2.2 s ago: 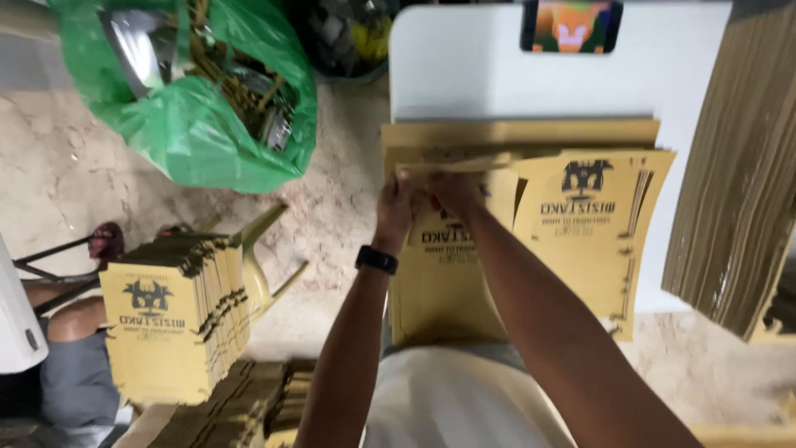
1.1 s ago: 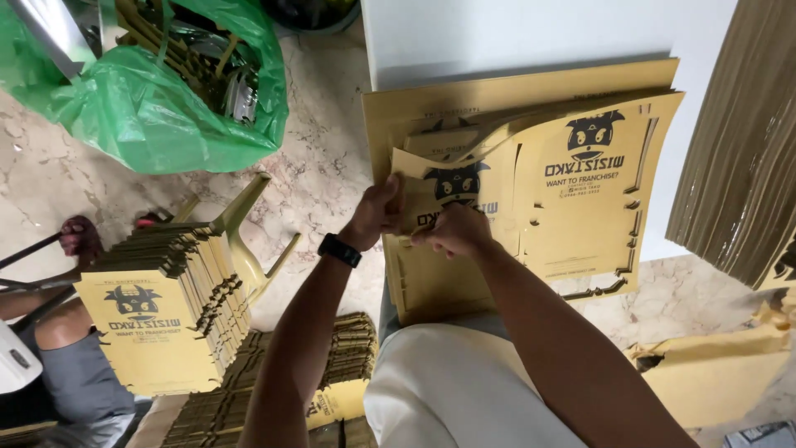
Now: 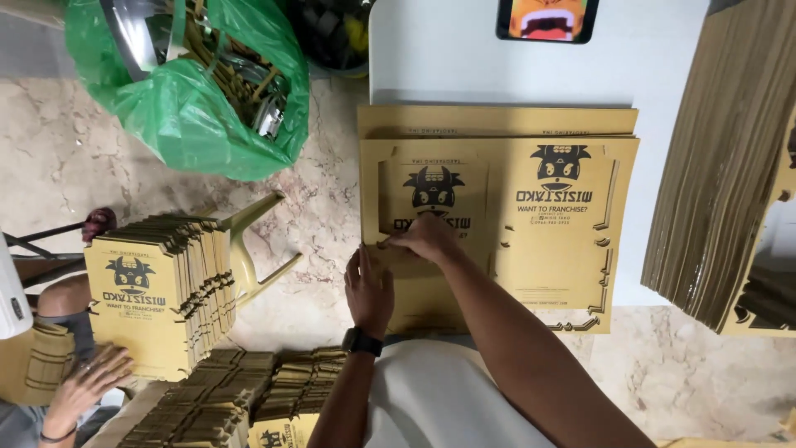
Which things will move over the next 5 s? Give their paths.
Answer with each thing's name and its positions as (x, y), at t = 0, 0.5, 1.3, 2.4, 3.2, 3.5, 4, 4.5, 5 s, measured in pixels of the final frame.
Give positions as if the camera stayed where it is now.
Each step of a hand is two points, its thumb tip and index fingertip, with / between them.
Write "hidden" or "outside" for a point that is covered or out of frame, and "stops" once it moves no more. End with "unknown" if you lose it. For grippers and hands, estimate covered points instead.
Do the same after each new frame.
left hand: (385, 273)/(362, 244) (393, 274)/(376, 250) (390, 263)/(371, 259) (383, 278)/(373, 271) (384, 279)/(375, 278) (378, 297)/(371, 284) (390, 304)/(377, 287) (389, 304)/(367, 277) (489, 192)/(430, 170)
right hand: (388, 235)/(409, 250) (406, 237)/(412, 255) (403, 277)/(415, 290) (385, 274)/(398, 288) (388, 278)/(401, 291) (393, 277)/(407, 290) (391, 319)/(405, 324) (423, 277)/(426, 278) (496, 209)/(516, 191)

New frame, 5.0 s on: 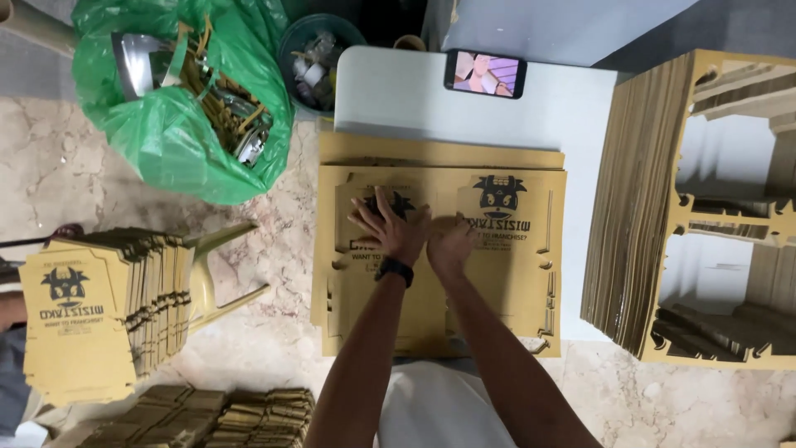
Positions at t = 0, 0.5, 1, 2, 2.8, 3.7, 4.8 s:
bunch of die-cut brown cardboard sheets: (444, 259) (445, 254) (448, 251) (445, 258) (444, 253) (460, 261) (482, 295)
left hand: (428, 211)/(374, 188) (427, 212)/(369, 187) (430, 213)/(369, 186) (417, 223)/(365, 187) (427, 274)/(407, 205) (406, 232)/(402, 196) (444, 311)/(435, 249)
right hand: (440, 233)/(458, 218) (446, 208)/(452, 206) (440, 213)/(446, 214) (424, 222)/(423, 225) (447, 199)/(430, 238) (477, 233)/(487, 272) (499, 327)/(464, 356)

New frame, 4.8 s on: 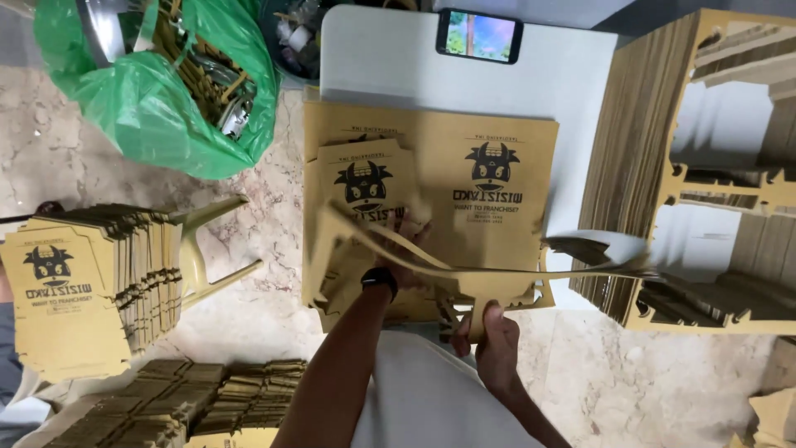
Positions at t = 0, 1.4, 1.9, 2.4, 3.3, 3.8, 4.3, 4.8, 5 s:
bunch of die-cut brown cardboard sheets: (479, 276) (426, 231) (423, 233) (417, 220) (412, 224) (412, 226) (415, 225) (421, 232) (428, 229)
left hand: (440, 290)/(431, 228) (383, 312)/(380, 307) (382, 316)/(377, 316) (381, 316)/(381, 321) (375, 318)/(380, 325) (349, 317)/(346, 323) (353, 320)/(343, 331) (338, 319)/(331, 315) (336, 318)/(331, 314)
right hand: (495, 309)/(460, 337) (384, 305)/(403, 305) (379, 323)/(403, 314) (379, 320)/(396, 311) (379, 315)/(393, 312) (330, 327)/(360, 325) (327, 321)/(354, 325) (319, 314)/(349, 324) (334, 315)/(350, 324)

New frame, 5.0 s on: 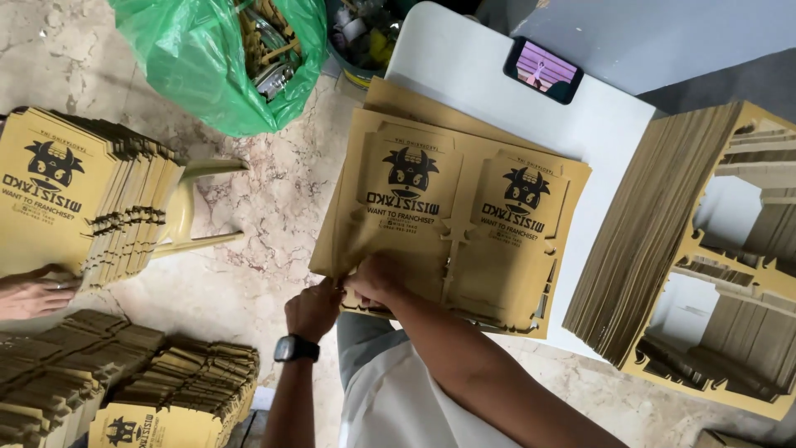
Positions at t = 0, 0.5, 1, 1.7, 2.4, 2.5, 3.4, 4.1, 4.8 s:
bunch of die-cut brown cardboard sheets: (455, 227) (457, 227) (455, 227) (464, 220) (456, 232) (458, 229) (473, 240) (474, 239) (466, 232)
left hand: (341, 292)/(334, 289) (344, 292)/(330, 294) (346, 297)/(339, 296) (338, 294)/(330, 301) (425, 294)/(457, 249) (432, 299)/(463, 242) (444, 304)/(463, 242) (446, 305)/(467, 239) (358, 220)/(377, 178)
right hand: (342, 288)/(356, 300) (342, 306)/(363, 306) (355, 272)/(363, 287) (358, 280)/(361, 287) (447, 318)/(420, 320) (446, 314)/(418, 318) (463, 306)/(445, 321) (435, 310)/(439, 293) (452, 308)/(439, 314)

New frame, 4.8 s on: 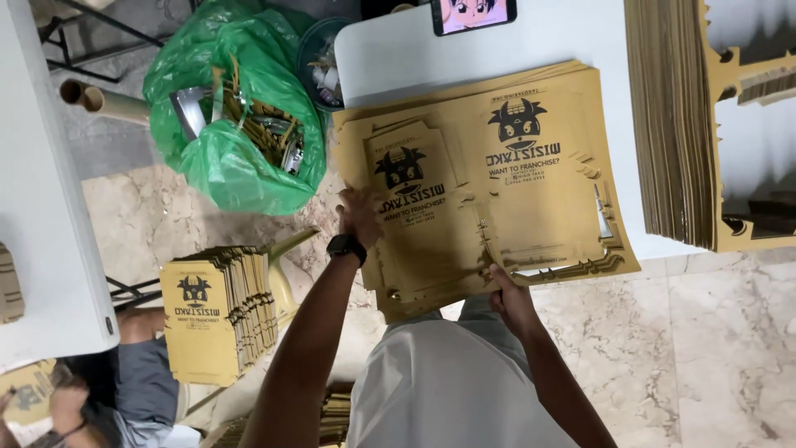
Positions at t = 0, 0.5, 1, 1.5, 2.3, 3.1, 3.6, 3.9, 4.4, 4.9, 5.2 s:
bunch of die-cut brown cardboard sheets: (479, 197) (479, 200) (478, 199) (473, 204) (470, 203) (472, 206) (479, 205) (488, 201) (489, 194) (482, 187) (499, 165)
left hand: (384, 235)/(382, 192) (382, 241)/(379, 206) (372, 218)/(370, 193) (401, 204)/(397, 174) (385, 240)/(379, 214) (375, 242)/(376, 221) (387, 238)/(391, 206) (405, 234)/(410, 190) (407, 228)/(415, 169) (398, 216)/(403, 155) (362, 208)/(371, 131)
right hand: (495, 273)/(489, 283) (495, 267)/(489, 272) (493, 266)/(490, 276) (494, 267)/(492, 284) (494, 268)/(493, 278) (522, 314)/(532, 320) (590, 187)/(572, 137) (591, 175)/(571, 141) (603, 163)/(590, 139) (641, 140)/(605, 113) (718, 105)/(666, 70)

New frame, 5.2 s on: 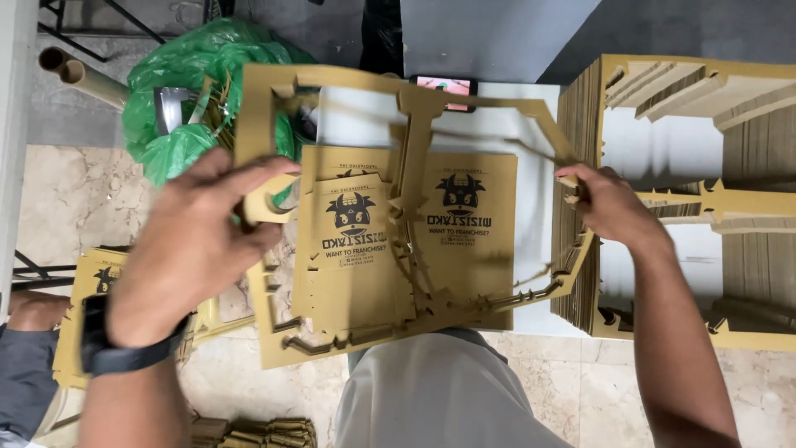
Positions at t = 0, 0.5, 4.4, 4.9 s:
bunch of die-cut brown cardboard sheets: (408, 218) (394, 242) (420, 174) (468, 172)
left hand: (276, 224)/(295, 164) (264, 227)/(309, 201) unknown
right hand: (585, 213)/(554, 178) (516, 255)/(505, 225) (482, 255)/(504, 227) (468, 233)/(490, 214)

